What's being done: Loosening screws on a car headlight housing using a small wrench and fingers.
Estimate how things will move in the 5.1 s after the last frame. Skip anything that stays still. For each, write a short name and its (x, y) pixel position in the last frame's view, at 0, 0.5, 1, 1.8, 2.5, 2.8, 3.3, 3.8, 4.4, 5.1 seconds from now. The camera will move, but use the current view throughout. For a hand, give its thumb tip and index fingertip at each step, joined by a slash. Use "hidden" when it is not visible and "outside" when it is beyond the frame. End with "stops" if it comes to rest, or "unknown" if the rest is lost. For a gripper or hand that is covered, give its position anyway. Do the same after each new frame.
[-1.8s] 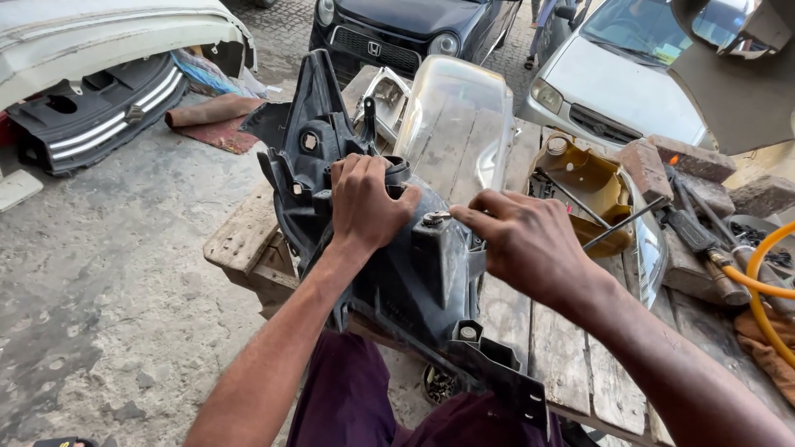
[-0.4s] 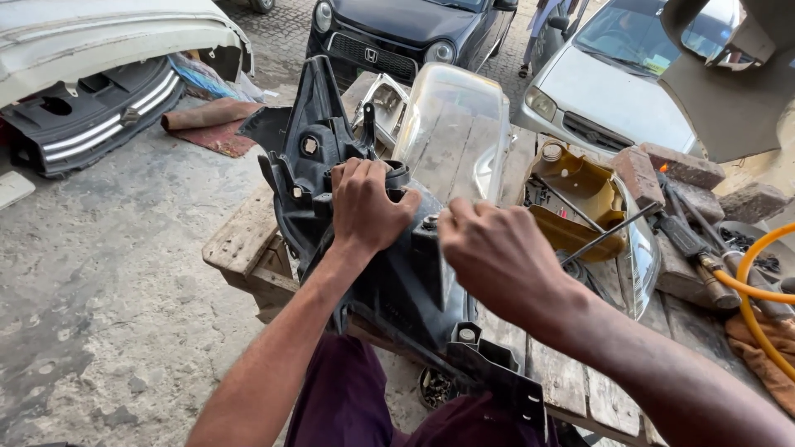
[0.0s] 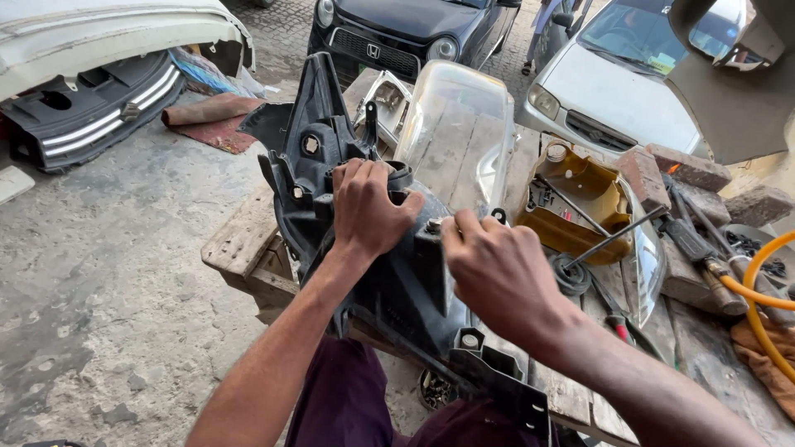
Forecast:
black plastic headlight housing: (389, 261) (393, 263) (390, 259) (392, 266) (389, 265) (395, 255) (412, 209) (402, 119) (382, 143) (373, 218)
small metal wrench: (441, 227) (471, 210) (464, 217) (454, 227) (440, 229) (473, 215) (555, 168) (513, 90) (480, 118) (475, 241)
left hand: (411, 199)/(392, 183) (411, 198)/(391, 185) (410, 197)/(391, 181) (410, 199)/(393, 183) (409, 199)/(392, 184) (415, 194)/(396, 185) (375, 109)/(355, 127) (368, 100)/(367, 117) (347, 117)/(339, 128) (376, 138)/(363, 139)
right hand: (470, 267)/(462, 245) (494, 211)/(466, 210) (452, 258)/(451, 249) (495, 243)/(467, 237) (462, 264)/(455, 239) (486, 217)/(465, 208) (600, 252)/(547, 203) (486, 137)/(500, 121) (451, 160)/(459, 147) (479, 266)/(459, 249)

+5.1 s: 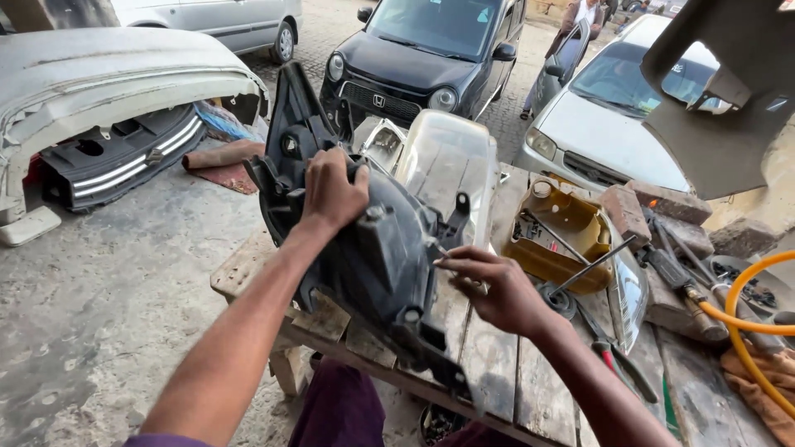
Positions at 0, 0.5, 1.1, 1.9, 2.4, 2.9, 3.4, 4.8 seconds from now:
black plastic headlight housing: (363, 242) (364, 257) (361, 258) (364, 258) stops
small metal wrench: (445, 256) (406, 224) (403, 227) (406, 228) (411, 223) (409, 227) (412, 225) (419, 216)
left hand: (365, 171)/(354, 172) (388, 186)/(375, 183) stops
right hand: (449, 278)/(431, 262) (434, 230)/(406, 222) (429, 250)/(403, 239) (438, 244)/(411, 244) (429, 232)/(406, 226) (440, 247)/(412, 247) (429, 235)/(408, 229) (436, 229)/(415, 226)

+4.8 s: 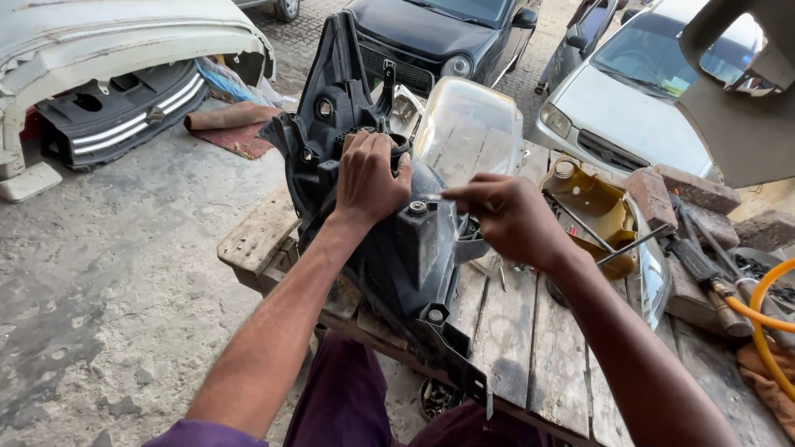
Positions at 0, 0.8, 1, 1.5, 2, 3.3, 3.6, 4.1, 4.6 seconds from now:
small metal wrench: (445, 196) (438, 206) (450, 191) (423, 209) (446, 198) (420, 208) (438, 203) (436, 206) (443, 202)
right hand: (462, 212)/(439, 207) (454, 213)/(431, 205) (466, 205)/(443, 197) (452, 242)/(428, 240) (464, 208)/(438, 201) (456, 244)/(440, 249) (454, 208)/(434, 200) (466, 224)/(440, 231) (462, 212)/(437, 204)

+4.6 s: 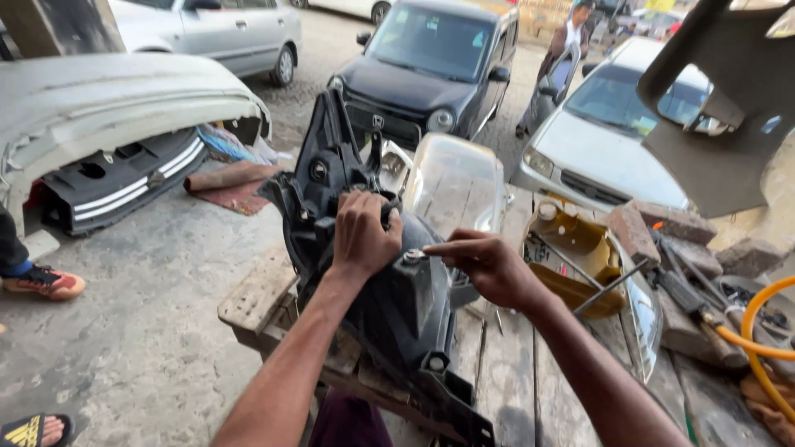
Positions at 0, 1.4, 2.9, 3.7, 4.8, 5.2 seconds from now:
small metal wrench: (430, 253) (413, 259) (423, 257) (413, 259) (423, 255) (410, 256)
right hand: (448, 261)/(424, 256) (436, 280)/(419, 283) (436, 267)/(419, 259) (451, 290)/(426, 281) (445, 259)/(422, 257) (437, 299)/(423, 284)

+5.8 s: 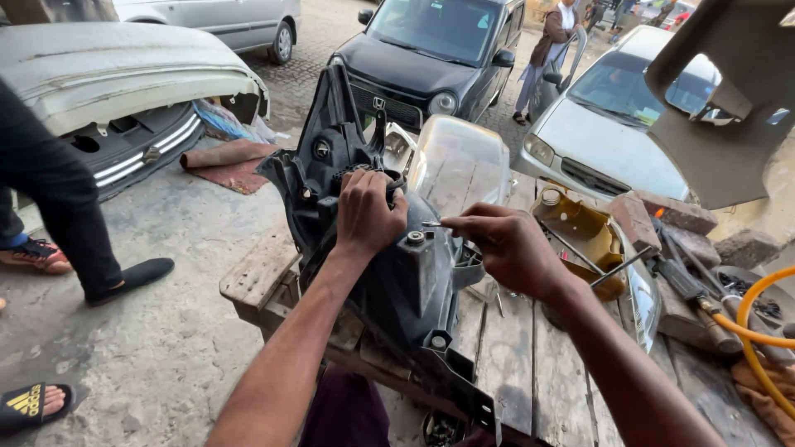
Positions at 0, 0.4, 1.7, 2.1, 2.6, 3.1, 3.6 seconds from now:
small metal wrench: (446, 225) (421, 241) (424, 237) (444, 229) (421, 239) (440, 228) (429, 237)
right hand: (466, 237)/(437, 230) (453, 268)/(435, 264) (446, 261)/(427, 255) (457, 240)/(437, 232) (449, 275)/(433, 271) (459, 241)/(438, 235) (452, 262)/(430, 255)

